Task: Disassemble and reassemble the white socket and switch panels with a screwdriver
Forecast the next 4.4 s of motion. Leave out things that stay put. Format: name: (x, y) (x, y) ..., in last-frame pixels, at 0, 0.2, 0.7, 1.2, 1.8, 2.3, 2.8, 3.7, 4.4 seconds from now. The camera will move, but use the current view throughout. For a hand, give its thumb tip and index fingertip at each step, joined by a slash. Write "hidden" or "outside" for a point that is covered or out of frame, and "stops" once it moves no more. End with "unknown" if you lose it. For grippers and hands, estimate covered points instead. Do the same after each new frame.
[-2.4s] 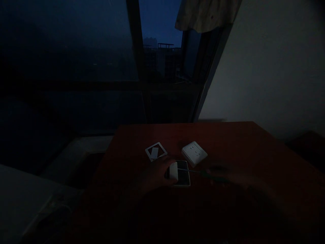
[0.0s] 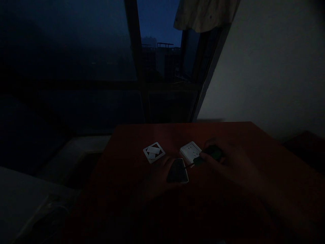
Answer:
green-handled screwdriver: (202, 159) (202, 158) (201, 158) (192, 152) (194, 151) (193, 152) (191, 151) (189, 150) (188, 144)
left hand: (183, 187)/(180, 160) (182, 186)/(180, 161) (184, 186)/(180, 160) (183, 187)/(180, 160) (182, 186)/(179, 159) (182, 186)/(179, 160) (182, 186)/(179, 159) (183, 185)/(178, 159) (181, 179)/(175, 157)
right hand: (205, 154)/(203, 149) (205, 153)/(204, 148) (203, 154)/(202, 150) (186, 141)/(193, 140) (193, 142)/(188, 134) (192, 146)/(188, 140) unknown

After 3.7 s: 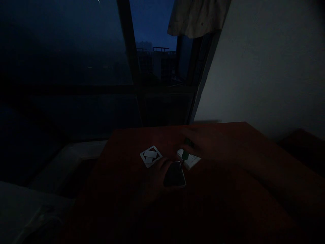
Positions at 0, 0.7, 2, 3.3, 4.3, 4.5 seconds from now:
left hand: (181, 189)/(176, 162) (179, 182)/(173, 160) stops
right hand: (184, 146)/(178, 137) (181, 142)/(182, 134) (184, 141)/(183, 134) (191, 151)/(180, 137) (188, 143)/(189, 136) (194, 149)/(186, 140)

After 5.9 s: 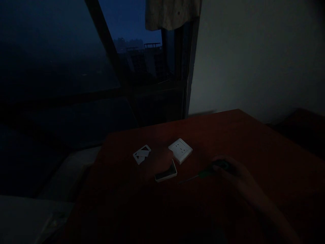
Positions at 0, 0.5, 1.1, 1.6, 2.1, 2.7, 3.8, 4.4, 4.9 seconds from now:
green-handled screwdriver: (207, 172) (204, 157) (191, 150) (190, 151) (183, 152) (178, 151) (179, 151) (181, 152) (181, 153)
right hand: (216, 166)/(213, 162) (208, 153)/(207, 148) (197, 146)/(196, 142) (196, 146)/(195, 142) (190, 152)/(182, 141) (182, 151)/(175, 145) (186, 152)/(176, 143) (184, 148)/(178, 141) (182, 150)/(178, 142)

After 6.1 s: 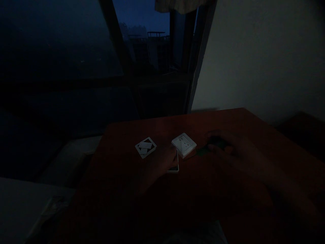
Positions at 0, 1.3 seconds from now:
right hand: (212, 147)/(205, 137) (214, 151)/(208, 145)

